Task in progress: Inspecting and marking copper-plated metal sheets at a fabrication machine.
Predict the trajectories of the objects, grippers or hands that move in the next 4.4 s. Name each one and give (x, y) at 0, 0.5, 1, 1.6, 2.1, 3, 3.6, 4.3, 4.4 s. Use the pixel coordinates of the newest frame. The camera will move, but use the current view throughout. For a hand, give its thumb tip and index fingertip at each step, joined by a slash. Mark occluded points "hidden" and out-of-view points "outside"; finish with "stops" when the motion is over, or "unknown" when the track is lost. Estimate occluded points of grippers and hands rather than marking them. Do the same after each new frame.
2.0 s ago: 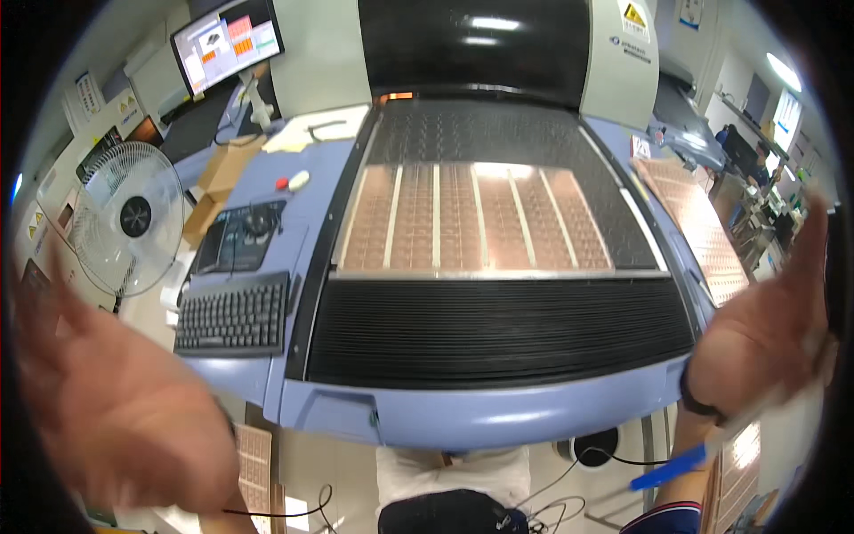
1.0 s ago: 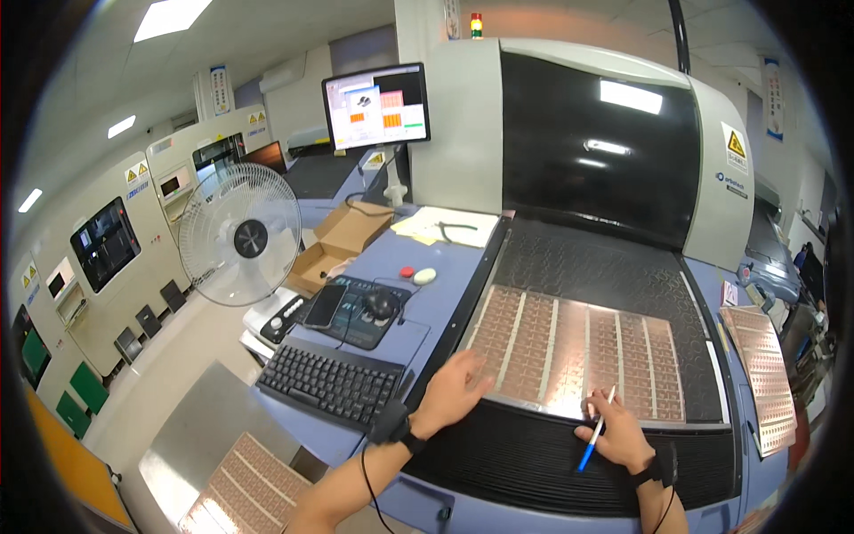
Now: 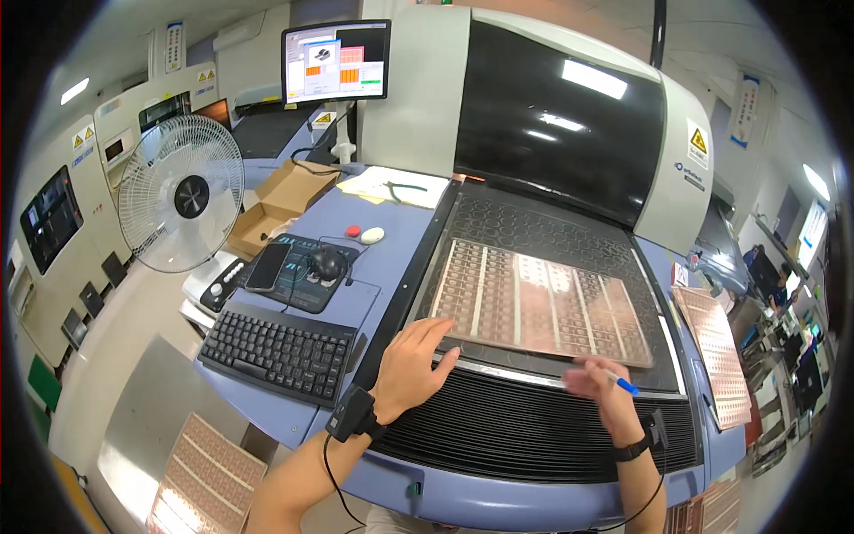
copper-plated patterned sheet: (540, 304) (537, 308) (535, 312) (542, 318) (545, 333) (546, 315) (530, 318) (537, 318) (537, 318)
white marker pen with blue cap: (611, 376) (578, 398) (581, 397) (585, 389) (606, 392) (581, 383) (565, 398) stops
left hand: (452, 353)/(448, 319) (444, 362)/(429, 329) (447, 369)/(437, 334) (399, 305)/(400, 295) (407, 323)/(419, 309) (446, 356)/(442, 330) (426, 373)/(418, 348) (319, 398)/(314, 373) (313, 395)/(304, 365)
right hand: (585, 361)/(577, 356) (566, 388)/(573, 370) (571, 394)/(577, 378) (570, 390)/(584, 364) (597, 378)/(605, 363) (571, 377)/(578, 360) (552, 399)/(561, 381) stops

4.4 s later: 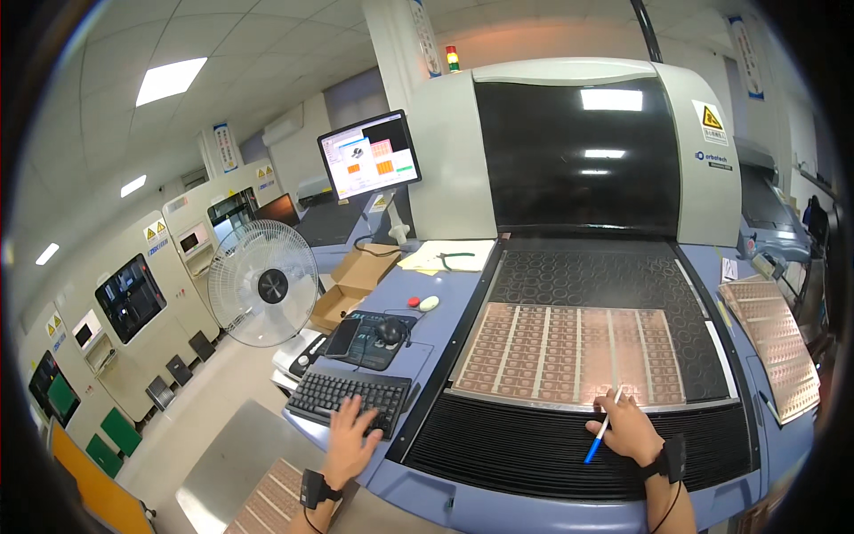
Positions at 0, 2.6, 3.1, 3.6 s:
left hand: (378, 433)/(371, 410) outside outside outside

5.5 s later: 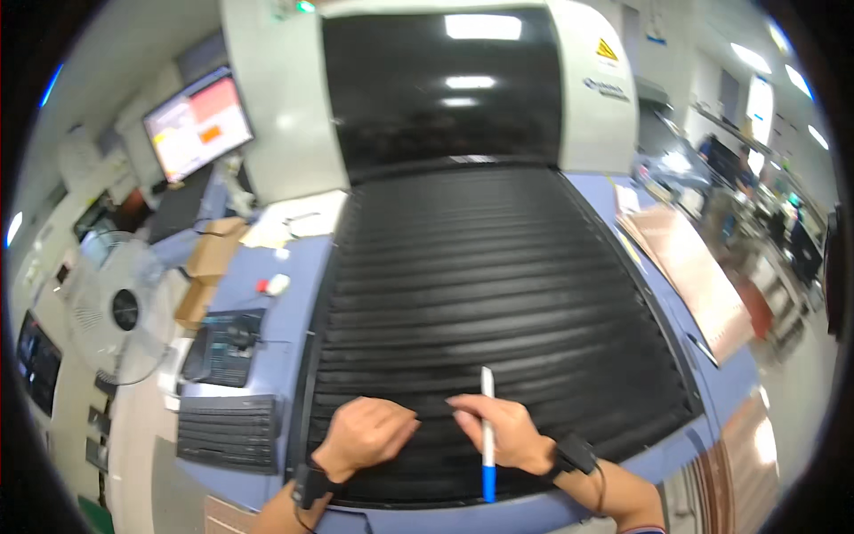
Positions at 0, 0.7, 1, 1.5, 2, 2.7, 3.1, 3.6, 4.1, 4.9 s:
copper-plated patterned sheet: hidden hidden hidden hidden (375, 198) (375, 198) (432, 328) (448, 313) (447, 320) (466, 294)
white marker pen with blue cap: (488, 434) (508, 416) (509, 418) (525, 410) (535, 392) (541, 374) (531, 375) (544, 353) (532, 372) (560, 349)
left hand: (414, 426)/(413, 419) (395, 402)/(389, 397) (396, 411)/(388, 406) (393, 411)/(386, 409) (369, 400)/(365, 401) (361, 387)/(338, 361) (365, 378)/(348, 361) (331, 368)/(320, 348) (359, 366)/(347, 348) (330, 369)/(303, 343)
right hand: (460, 417)/(458, 400) (480, 391)/(477, 382) (483, 393)/(481, 385) (497, 389)/(497, 382) (514, 378)/(514, 357) (519, 366)/(525, 345) (510, 384)/(516, 352) (526, 347)/(529, 332) (512, 385)/(516, 348) (545, 339)/(542, 320)

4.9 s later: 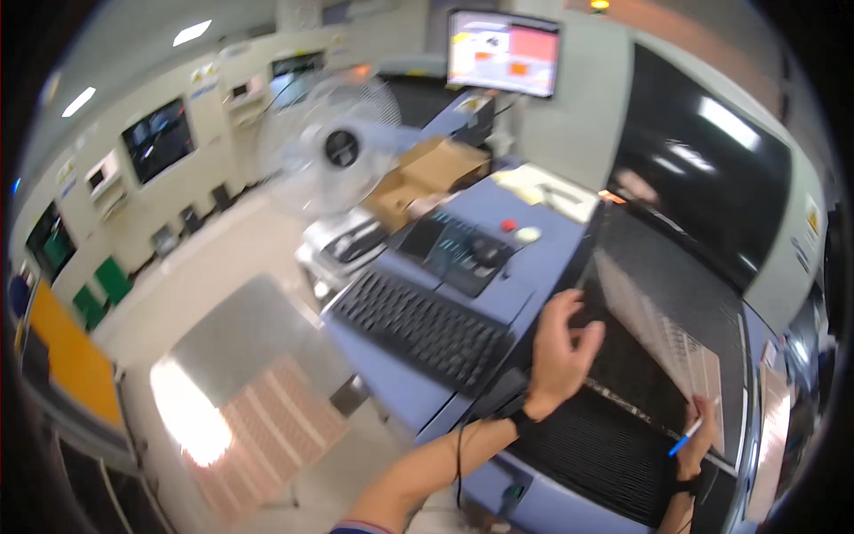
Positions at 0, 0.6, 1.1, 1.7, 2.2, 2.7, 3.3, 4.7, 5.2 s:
copper-plated patterned sheet: (670, 344) (447, 421) (495, 426) (505, 422) (499, 419) (499, 422) (192, 366) (264, 424) hidden
white marker pen with blue cap: (694, 427) (706, 507) (658, 508) (646, 508) (643, 512) (647, 510) outside outside hidden
left hand: (607, 334)/(588, 300) (476, 513)/(476, 486) (385, 481)/(377, 436) (388, 471)/(385, 432) (380, 467)/(381, 433) (373, 467)/(378, 435) (183, 469)/(187, 460) (254, 475)/(266, 479) unknown
right hand: (690, 414)/(699, 399) (731, 521)/(717, 495) (629, 495)/(624, 496) (624, 491)/(625, 488) (619, 493)/(621, 492) (619, 496)/(621, 496) (662, 516)/(658, 518) (689, 528)/(690, 515) unknown

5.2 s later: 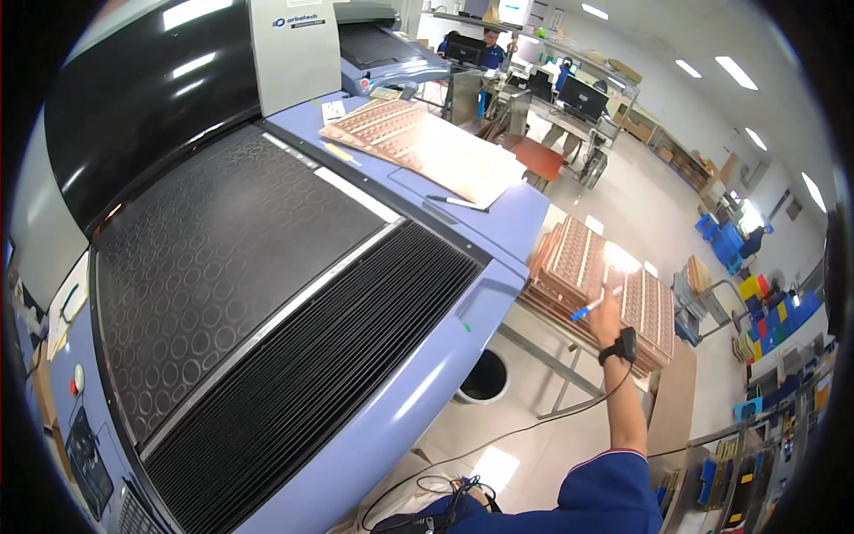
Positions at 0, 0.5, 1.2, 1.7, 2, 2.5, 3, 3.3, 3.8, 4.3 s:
copper-plated patterned sheet: (611, 284) (597, 295) (598, 159) (183, 81) (156, 330) (164, 329) (160, 336) (166, 331) stops
white marker pen with blue cap: (596, 303) (598, 379) (667, 399) (340, 289) (250, 342) (258, 379) (249, 385) (255, 385) (238, 377) (87, 398)
right hand: (589, 297)/(602, 285) (594, 361)/(590, 362) (664, 341)/(659, 325) (296, 207)/(289, 192) (234, 357)/(217, 327) (242, 400)/(226, 358) (238, 409)/(222, 363) (239, 406)/(221, 361) (217, 393)/(205, 357) (76, 371)/(42, 341)

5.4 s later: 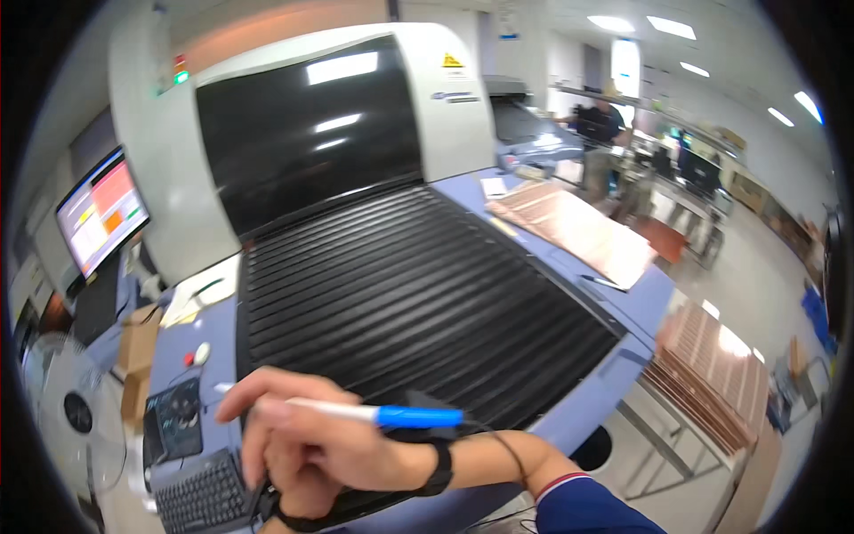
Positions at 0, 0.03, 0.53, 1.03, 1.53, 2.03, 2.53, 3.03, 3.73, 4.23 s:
white marker pen with blue cap: (344, 410) (340, 413) (407, 414) (364, 419) (362, 422) (360, 425) (360, 426) (390, 462) (420, 447) (423, 445)
left hand: (263, 432)/(271, 439) (267, 433)/(278, 438) (336, 438)/(331, 419) (340, 458)/(335, 448) (345, 463)/(342, 455) (337, 463)/(332, 451) (331, 462)/(325, 450) (351, 464)/(346, 450) (377, 457)/(370, 451) (371, 455)/(362, 448)
right hand: (259, 397)/(227, 413) (260, 400)/(226, 412) (366, 411)/(360, 402) (366, 463)/(357, 449) unknown

